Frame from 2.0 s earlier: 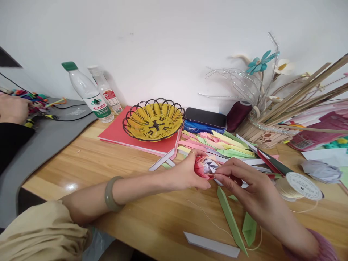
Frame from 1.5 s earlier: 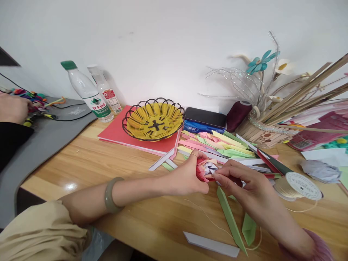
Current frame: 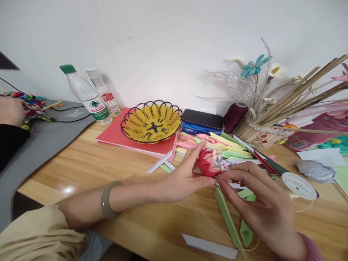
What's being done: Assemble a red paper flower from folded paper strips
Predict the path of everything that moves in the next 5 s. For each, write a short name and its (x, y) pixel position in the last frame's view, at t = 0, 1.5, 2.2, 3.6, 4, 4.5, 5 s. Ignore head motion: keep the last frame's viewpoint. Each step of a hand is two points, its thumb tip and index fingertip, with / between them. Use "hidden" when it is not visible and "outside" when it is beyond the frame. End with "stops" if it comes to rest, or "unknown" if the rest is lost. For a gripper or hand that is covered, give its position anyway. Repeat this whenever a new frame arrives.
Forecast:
red, pink and white paper flower: (212, 163) (205, 163) (206, 167) (207, 169) (208, 168) (210, 169) (207, 167)
left hand: (219, 180)/(210, 143) (216, 183)/(208, 154) (219, 187)/(207, 156) (220, 189)/(208, 160) (218, 189)/(208, 157) (214, 183)/(213, 155) (216, 181)/(208, 150)
right hand: (221, 179)/(220, 179) (221, 182)/(216, 177) (218, 182)/(215, 177) (217, 177)/(215, 178) (234, 176)/(224, 171) (228, 178)/(223, 175) (223, 178)/(220, 175)

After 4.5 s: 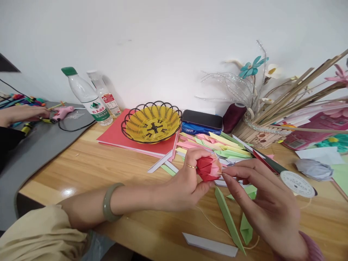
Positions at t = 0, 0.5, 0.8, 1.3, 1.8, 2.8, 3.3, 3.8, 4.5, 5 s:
left hand: (214, 181)/(212, 154) (216, 180)/(207, 149) (220, 186)/(211, 153) (213, 176)/(207, 154) (212, 182)/(209, 156) (212, 184)/(208, 152) (216, 188)/(209, 165) (216, 189)/(211, 167) (214, 186)/(211, 161) (215, 189)/(212, 161)
right hand: (227, 176)/(222, 173) (222, 176)/(219, 173) (218, 179)/(218, 179) (217, 182)/(213, 181) (216, 178)/(212, 175) (214, 182)/(208, 177) (218, 181)/(214, 176) (222, 187)/(212, 185) (217, 182)/(212, 177) (214, 180)/(213, 181)

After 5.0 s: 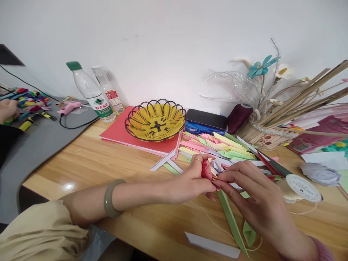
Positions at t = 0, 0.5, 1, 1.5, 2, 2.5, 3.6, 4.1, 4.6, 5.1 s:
left hand: (220, 190)/(217, 162) (220, 188)/(215, 161) (218, 189)/(215, 159) (224, 197)/(217, 156) (225, 193)/(220, 158) (229, 208)/(223, 153) (221, 186)/(214, 163) (217, 190)/(213, 162) (216, 191)/(214, 168) (216, 191)/(213, 158)
right hand: (219, 181)/(218, 182) (226, 180)/(219, 177) (228, 181)/(221, 176) (242, 178)/(239, 174) (240, 181)/(233, 174) (233, 182)/(231, 177) (232, 192)/(223, 190) (227, 182)/(222, 177) (228, 190)/(217, 186) (222, 182)/(218, 180)

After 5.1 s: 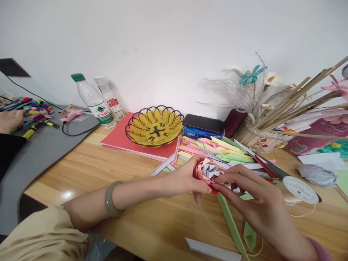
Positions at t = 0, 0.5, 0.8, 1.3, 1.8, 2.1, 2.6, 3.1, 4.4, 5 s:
red, pink and white paper flower: (207, 173) (208, 173) (207, 173) (209, 174) (211, 173) (212, 173) (210, 171) (210, 170) (211, 171) (207, 165)
left hand: (213, 194)/(211, 162) (215, 194)/(214, 166) (213, 194)/(211, 165) (214, 196)/(212, 167) (214, 195)/(213, 166) (216, 195)/(214, 164) (213, 191)/(212, 160) (210, 188)/(212, 159) (213, 191)/(212, 160) (218, 183)/(208, 154)
right hand: (219, 185)/(215, 183) (219, 185)/(217, 186) (218, 187)/(214, 186) (222, 185)/(218, 189) (238, 175)/(232, 171) (223, 184)/(220, 186) (217, 183)/(215, 183) (216, 184)/(213, 183) (215, 181)/(218, 189) (238, 171)/(232, 168)

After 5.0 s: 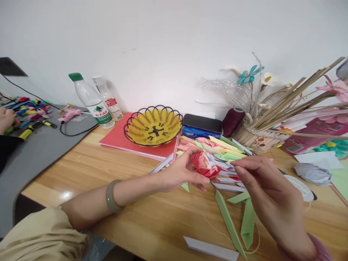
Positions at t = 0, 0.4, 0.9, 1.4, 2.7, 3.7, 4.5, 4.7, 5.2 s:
red, pink and white paper flower: (205, 165) (205, 169) (205, 168) (205, 167) (205, 171) (209, 171) (207, 172) stops
left hand: (216, 182)/(206, 153) (222, 194)/(212, 159) (218, 187)/(208, 160) (212, 177)/(206, 164) (219, 189)/(209, 172) (214, 192)/(209, 160) (217, 192)/(208, 165) (218, 188)/(208, 160) (217, 183)/(208, 156)
right hand: (235, 170)/(229, 167) (220, 183)/(218, 178) (217, 181)/(216, 175) (218, 182)/(216, 181) (219, 179)/(217, 182) (219, 183)/(220, 185) (220, 182)/(213, 181) (230, 180)/(222, 176) (220, 182)/(215, 172)

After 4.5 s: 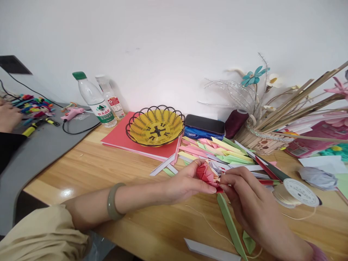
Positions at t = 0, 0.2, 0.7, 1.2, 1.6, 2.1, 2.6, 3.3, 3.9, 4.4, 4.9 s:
left hand: (220, 194)/(211, 167) (222, 190)/(211, 161) (220, 185)/(211, 157) (222, 187)/(209, 157) (218, 189)/(208, 161) (215, 187)/(208, 160) (215, 189)/(208, 161) (218, 179)/(209, 157) (220, 186)/(212, 159) (210, 191)/(210, 165) (209, 194)/(207, 163)
right hand: (223, 184)/(216, 183) (233, 182)/(225, 178) (223, 184)/(218, 174) (220, 181)/(218, 180) (222, 185)/(222, 183) (219, 183)/(217, 182) (219, 183)/(217, 181) (238, 177)/(232, 175) (224, 185)/(220, 184) (218, 187)/(216, 194) (217, 187)/(214, 186)

